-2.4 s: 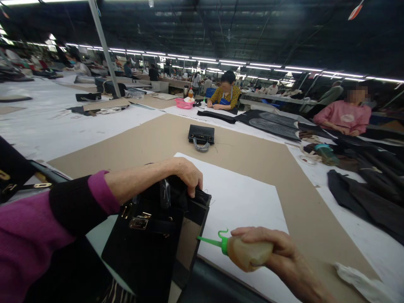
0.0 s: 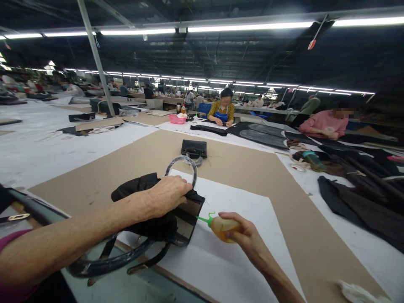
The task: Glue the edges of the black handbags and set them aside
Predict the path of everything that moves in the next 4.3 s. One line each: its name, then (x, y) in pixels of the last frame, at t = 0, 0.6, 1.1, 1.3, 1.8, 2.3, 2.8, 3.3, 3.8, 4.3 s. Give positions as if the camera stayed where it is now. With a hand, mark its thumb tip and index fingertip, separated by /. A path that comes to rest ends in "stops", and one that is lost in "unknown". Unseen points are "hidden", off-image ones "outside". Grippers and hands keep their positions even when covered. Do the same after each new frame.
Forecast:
black handbag with tan interior: (161, 215) (161, 216) (153, 228) (150, 231) (148, 236) (145, 244) (143, 246) (142, 249) (140, 250) (143, 253)
amber glue bottle with green nozzle: (223, 228) (221, 231) (220, 242) (220, 244) (221, 249) (220, 252) (218, 265) (222, 253) (217, 266) (216, 294)
left hand: (184, 197)/(184, 198) (184, 200)/(183, 200) (179, 213)/(179, 212) (178, 215)/(178, 215) (175, 219)/(176, 222) (171, 234)/(178, 228) (169, 239)/(178, 230) (166, 241)/(177, 233) (166, 244)/(175, 236) (164, 244)/(174, 238)
right hand: (228, 233)/(222, 219) (227, 235)/(221, 224) (226, 244)/(220, 231) (226, 248)/(220, 233) (228, 252)/(222, 237) (224, 254)/(221, 239) (223, 268)/(218, 251) (224, 256)/(222, 240) (222, 270)/(218, 252) (222, 301)/(216, 279)

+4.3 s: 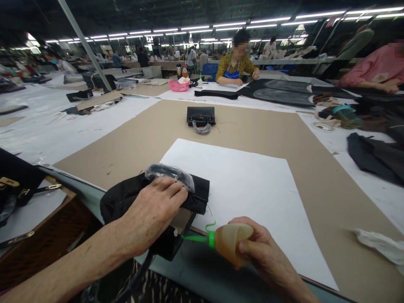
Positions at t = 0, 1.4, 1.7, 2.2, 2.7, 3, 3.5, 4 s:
amber glue bottle with green nozzle: (230, 242) (230, 261) (230, 255) (228, 264) (226, 260) (227, 269) (227, 253) (229, 260)
right hand: (236, 247)/(229, 230) (236, 263)/(227, 243) (235, 255)/(225, 240) (233, 263)/(224, 249) (232, 263)/(222, 246) (234, 276)/(225, 252) (231, 257)/(227, 235) (235, 268)/(229, 242)

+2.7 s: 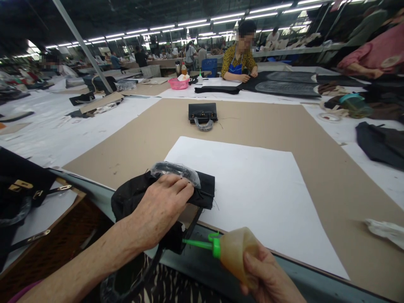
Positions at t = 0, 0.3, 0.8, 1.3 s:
amber glue bottle with green nozzle: (235, 252) (237, 261) (236, 246) (239, 252)
right hand: (242, 254)/(231, 239) (245, 266)/(234, 245) (241, 248)/(236, 228) (245, 259)/(238, 235)

